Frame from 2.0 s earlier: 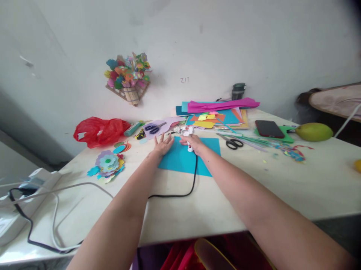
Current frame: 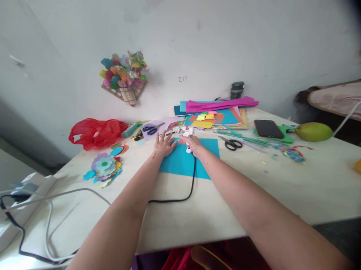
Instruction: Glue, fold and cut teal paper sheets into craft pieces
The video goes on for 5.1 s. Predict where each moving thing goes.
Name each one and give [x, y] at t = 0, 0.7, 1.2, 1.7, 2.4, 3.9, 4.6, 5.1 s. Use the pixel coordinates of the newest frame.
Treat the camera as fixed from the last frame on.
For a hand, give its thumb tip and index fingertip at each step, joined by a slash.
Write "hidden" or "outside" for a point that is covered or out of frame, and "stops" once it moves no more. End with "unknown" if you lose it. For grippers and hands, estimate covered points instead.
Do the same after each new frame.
left hand: [177, 142]/[176, 138] [172, 141]/[175, 136] [170, 140]/[172, 135] [173, 142]/[175, 135] [174, 148]/[171, 139] [170, 146]/[172, 143] [171, 147]/[174, 142] [168, 141]/[169, 138]

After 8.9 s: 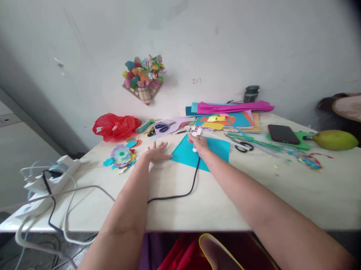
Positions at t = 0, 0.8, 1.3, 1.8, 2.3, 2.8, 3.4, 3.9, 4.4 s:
white hot glue gun: [196, 134] [196, 134] [196, 134] [196, 133] [196, 133] [200, 130] [181, 126] [153, 141] [144, 144]
left hand: [171, 153]/[167, 142] [172, 153]/[168, 144] [176, 148]/[174, 141] [175, 147]/[171, 140] [182, 146]/[182, 140] [177, 141]/[177, 135] [182, 138]/[181, 137] [151, 149]/[149, 150] [142, 145]/[142, 143]

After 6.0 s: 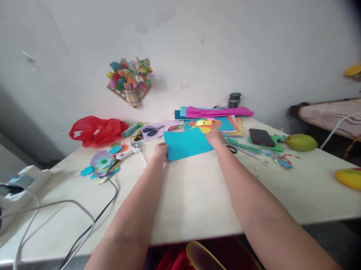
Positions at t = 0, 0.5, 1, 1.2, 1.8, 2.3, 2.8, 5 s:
teal paper sheet: [188, 143] [187, 138] [185, 137] [188, 140] [179, 137] [172, 136] stops
black-handled scissors: [230, 149] [230, 149] [225, 146] [223, 146] [204, 133] [189, 151] [192, 154] [177, 155]
right hand: [206, 133]/[209, 134] [219, 144]/[221, 140] [220, 145]/[221, 140] [219, 145]/[220, 141] [197, 132]/[200, 134] [187, 153]/[190, 155] [188, 153]/[192, 158] [174, 154]/[177, 158]

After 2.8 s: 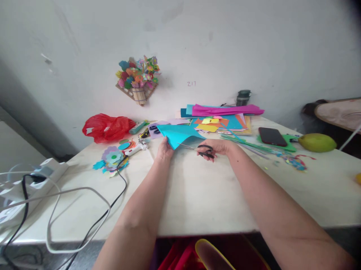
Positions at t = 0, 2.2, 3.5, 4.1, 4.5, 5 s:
black-handled scissors: [200, 151] [185, 151] [184, 151] [185, 151] [185, 151] [188, 151]
right hand: [195, 150]/[198, 155] [181, 151]/[183, 155] [181, 152]/[186, 156] [180, 151]/[186, 155] [179, 151]/[187, 155] [183, 151]/[186, 155]

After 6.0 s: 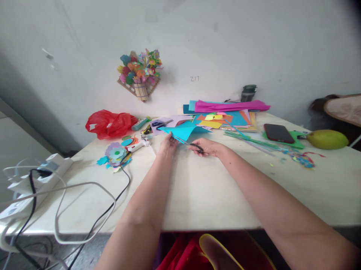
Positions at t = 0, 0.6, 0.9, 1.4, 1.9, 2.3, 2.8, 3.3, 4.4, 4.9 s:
black-handled scissors: [192, 146] [198, 145] [198, 146] [197, 145] [201, 144] [202, 144] [200, 144] [199, 145] stops
right hand: [187, 148]/[192, 151] [192, 148]/[196, 151] [192, 147]/[195, 150] [192, 147]/[195, 150] [195, 147]/[197, 149] [197, 146]/[199, 149] [196, 146]/[201, 144] [196, 146]/[198, 148] [193, 147]/[200, 150] [194, 145]/[191, 144]

